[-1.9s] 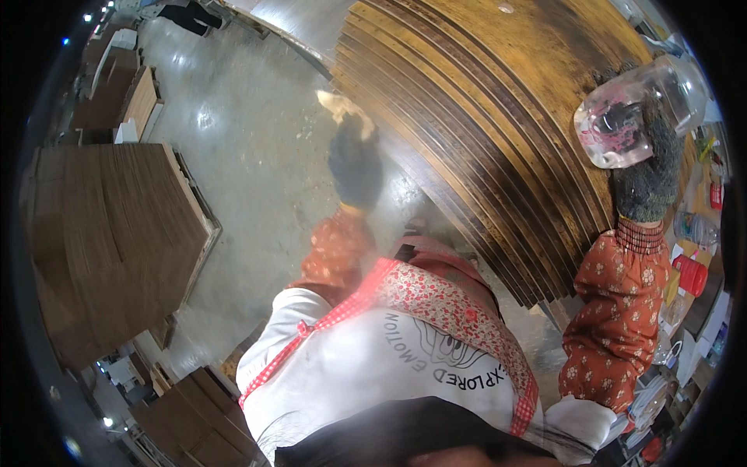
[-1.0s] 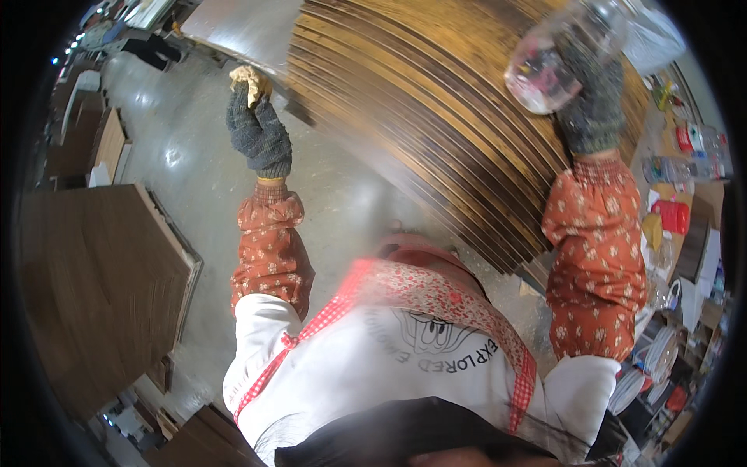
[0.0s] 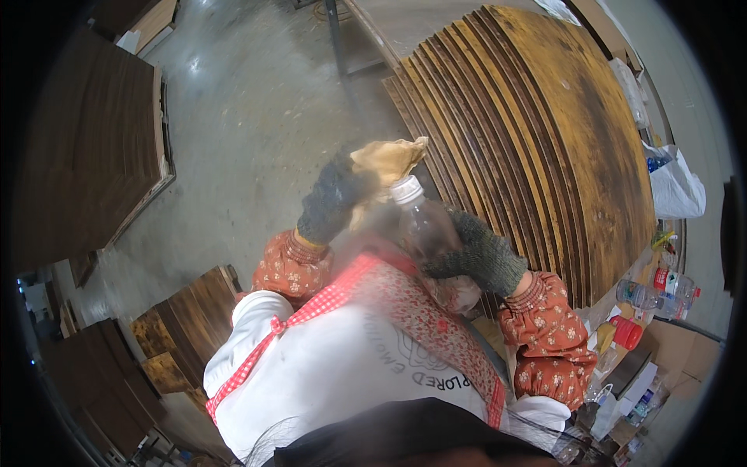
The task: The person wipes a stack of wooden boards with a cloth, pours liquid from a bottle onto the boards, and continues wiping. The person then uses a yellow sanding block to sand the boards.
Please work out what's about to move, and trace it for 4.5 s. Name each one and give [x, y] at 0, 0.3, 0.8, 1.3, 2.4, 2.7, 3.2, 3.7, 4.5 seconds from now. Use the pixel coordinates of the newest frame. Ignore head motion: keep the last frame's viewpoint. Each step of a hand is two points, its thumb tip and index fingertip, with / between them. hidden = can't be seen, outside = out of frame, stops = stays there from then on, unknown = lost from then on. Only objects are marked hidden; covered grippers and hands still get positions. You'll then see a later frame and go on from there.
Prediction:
beige wiping cloth: [383, 166] [355, 156] [358, 164] [367, 193] [366, 172] [369, 175] [362, 171] [358, 172] [376, 161]
clear plastic bottle with white cap: [432, 237] [415, 215] [402, 211] [414, 202] [415, 218] [413, 215] [417, 217] [411, 218] [406, 220]
left hand: [364, 183]/[359, 145] [342, 161]/[338, 135] [344, 165]/[348, 135] [341, 212]/[355, 175] [355, 183]/[357, 149] [344, 185]/[359, 162] [350, 173]/[352, 145] [353, 186]/[351, 152] [359, 151]/[371, 143]
right hand: [424, 276]/[420, 209] [410, 255]/[405, 187] [384, 241]/[393, 195] [401, 229]/[410, 178] [414, 224]/[403, 189] [411, 220]/[397, 188] [405, 232]/[400, 194] [395, 237]/[391, 203] [392, 240]/[392, 189]

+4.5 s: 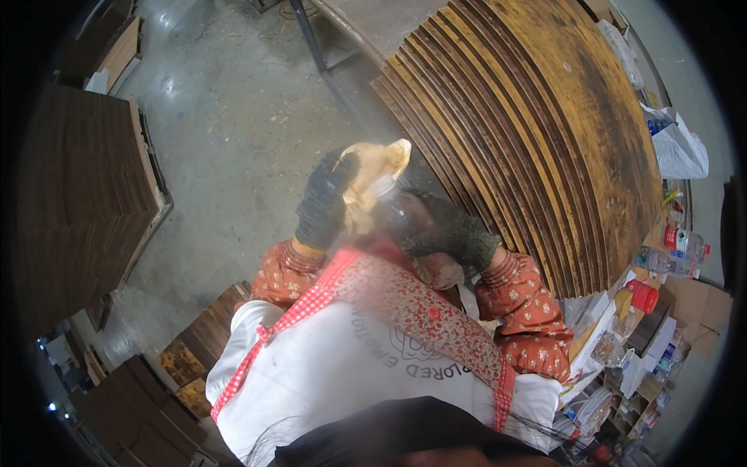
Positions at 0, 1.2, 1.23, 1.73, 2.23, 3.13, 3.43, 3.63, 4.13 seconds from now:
beige wiping cloth: [370, 173] [382, 76] [383, 77] [373, 86] [335, 62] [339, 70] [330, 50] [387, 53] [354, 25]
clear plastic bottle with white cap: [411, 226] [552, 184] [569, 187] [641, 204] [643, 213] [645, 214] [645, 212] [646, 213] [643, 207]
left hand: [351, 166]/[361, 153] [390, 98]/[377, 80] [401, 102]/[390, 85] [396, 90]/[376, 79] [354, 59]/[329, 58] [347, 79]/[333, 73] [331, 49]/[322, 46] [396, 60]/[370, 43] [358, 24]/[348, 20]
right hand: [400, 250]/[391, 195] [518, 200]/[522, 169] [538, 202]/[543, 173] [623, 221]/[632, 207] [617, 220]/[631, 207] [608, 232]/[622, 222] [608, 227]/[620, 215] [603, 234]/[617, 217] [604, 218]/[616, 205]

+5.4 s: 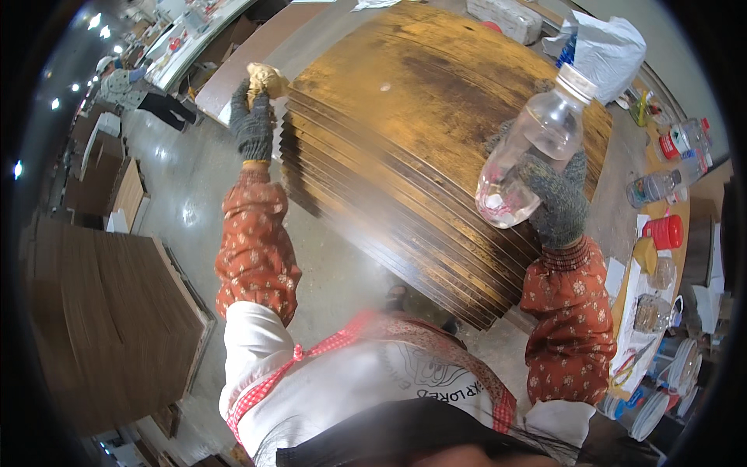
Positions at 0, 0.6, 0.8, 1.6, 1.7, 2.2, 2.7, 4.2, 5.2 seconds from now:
beige wiping cloth: [265, 82] [475, 194] [486, 201] [501, 220] [535, 247] [615, 325] [583, 324] [560, 313] [546, 262]
clear plastic bottle with white cap: [532, 149] [568, 140] [635, 200] [618, 182] [612, 185] [619, 202] stops
yellow-brown wooden board: [438, 82] [438, 82] [438, 82] [438, 82] [438, 82] [438, 82] [438, 82] [482, 112] [479, 110]
left hand: [264, 94]/[258, 86] [493, 229]/[511, 197] [499, 225]/[518, 195] [527, 252]/[533, 208] [534, 280]/[563, 253] [608, 316]/[616, 286] [495, 177]/[516, 135] [364, 41]/[355, 26] [467, 23]/[467, 14]
right hand: [538, 158]/[540, 122] [551, 135]/[578, 102] [621, 189]/[646, 170] [610, 164]/[636, 157] [605, 169]/[629, 162] [610, 284]/[624, 250] [597, 340]/[629, 314] [587, 313]/[595, 308] [544, 261]/[561, 250]

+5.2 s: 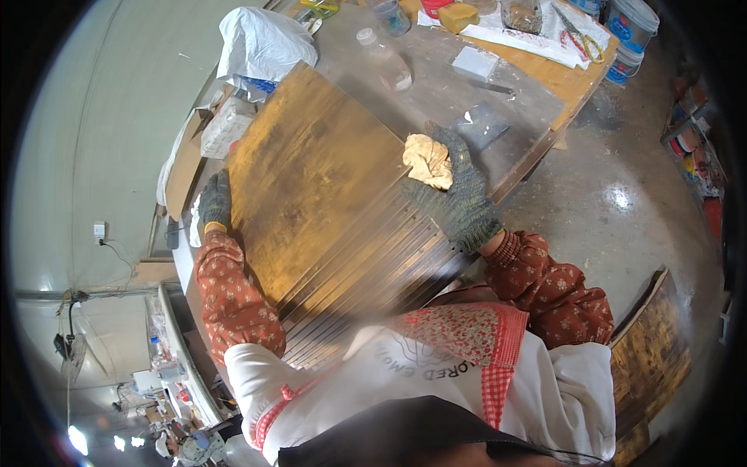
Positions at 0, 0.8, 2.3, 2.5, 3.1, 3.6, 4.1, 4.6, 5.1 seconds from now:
beige wiping cloth: [427, 161] [476, 155] [501, 62] [501, 61] [392, 30] [421, 200] [432, 162] [482, 150] [431, 159]
clear plastic bottle with white cap: [385, 61] [385, 61] [450, 27] [458, 7] [407, 58] [406, 50] stops
yellow-brown wooden board: [306, 181] [327, 185] [345, 190] [347, 187] [343, 187] [336, 197] [327, 194] [322, 196] [324, 176]
left hand: [224, 177]/[219, 171] [344, 123]/[339, 102] [358, 76]/[355, 71] [372, 86]/[371, 79] [378, 103]/[383, 92] [414, 130]/[433, 112] [403, 127]/[424, 110] [404, 120]/[427, 101] [426, 101]/[438, 81]
right hand: [419, 168]/[422, 138] [473, 155]/[471, 131] [472, 39]/[487, 19] [464, 53]/[493, 17] [391, 42]/[388, 16] [439, 216]/[418, 200] [436, 192]/[417, 176] [468, 152]/[468, 129] [411, 181]/[408, 150]

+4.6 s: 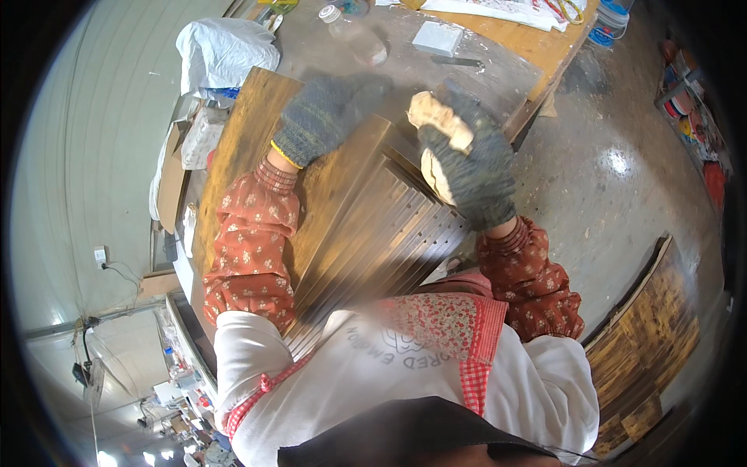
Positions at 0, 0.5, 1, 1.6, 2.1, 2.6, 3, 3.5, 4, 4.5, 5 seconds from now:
beige wiping cloth: [439, 131] [374, 151] [408, 125] [414, 96] [412, 129] [423, 108] [457, 124] [447, 70] [446, 66] [457, 61] [455, 57]
clear plastic bottle with white cap: [355, 36] [355, 36] [355, 36] [355, 36] [355, 36] [355, 36] [355, 36] [358, 18] [383, 19] [403, 20] [408, 28]
yellow-brown wooden board: [294, 193] [295, 175] [300, 182] [294, 182] [296, 184] [300, 192] [313, 161] stops
left hand: [359, 107]/[381, 83] [382, 82]/[392, 60] [374, 82]/[395, 60] [369, 80]/[387, 56] [368, 85]/[401, 63] [367, 84]/[398, 61] [342, 48]/[297, 21] [357, 33]/[356, 14] [399, 40]/[399, 18] [415, 38]/[417, 12] [419, 43]/[425, 22]
right hand: [422, 135]/[421, 110] [355, 178]/[347, 146] [382, 144]/[383, 126] [400, 126]/[400, 124] [401, 152]/[413, 120] [425, 115]/[427, 101] [474, 120]/[463, 100] [456, 62]/[449, 48] [451, 51]/[445, 43] [455, 50]/[458, 34] [459, 71]/[463, 46]

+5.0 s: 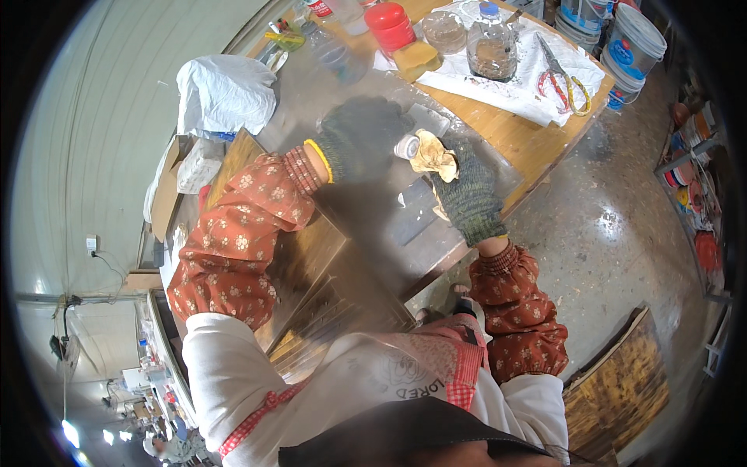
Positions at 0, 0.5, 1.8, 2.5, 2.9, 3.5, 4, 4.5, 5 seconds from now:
beige wiping cloth: [434, 158] [429, 176] [355, 272] [345, 258] [341, 270] [336, 242] [361, 295] [430, 284] [456, 296]
clear plastic bottle with white cap: [383, 138] [337, 117] [343, 125] stops
yellow-brown wooden board: [289, 248] [289, 248] [281, 260] [282, 249] [282, 254] [280, 260] [274, 256] [275, 247] [283, 251]
left hand: [395, 149]/[405, 124] [387, 141]/[392, 127] [347, 200]/[361, 168] [338, 190]/[360, 168] [338, 193]/[360, 176] [336, 193]/[360, 174] [331, 186]/[363, 171] [331, 176]/[361, 163] [343, 179]/[359, 163]
right hand: [435, 173]/[445, 145] [416, 178]/[430, 142] [361, 280]/[357, 262] [351, 263]/[367, 232] [353, 284]/[354, 257] [350, 272]/[349, 236] [396, 288]/[390, 269] [416, 310]/[421, 283] [453, 306]/[463, 291]

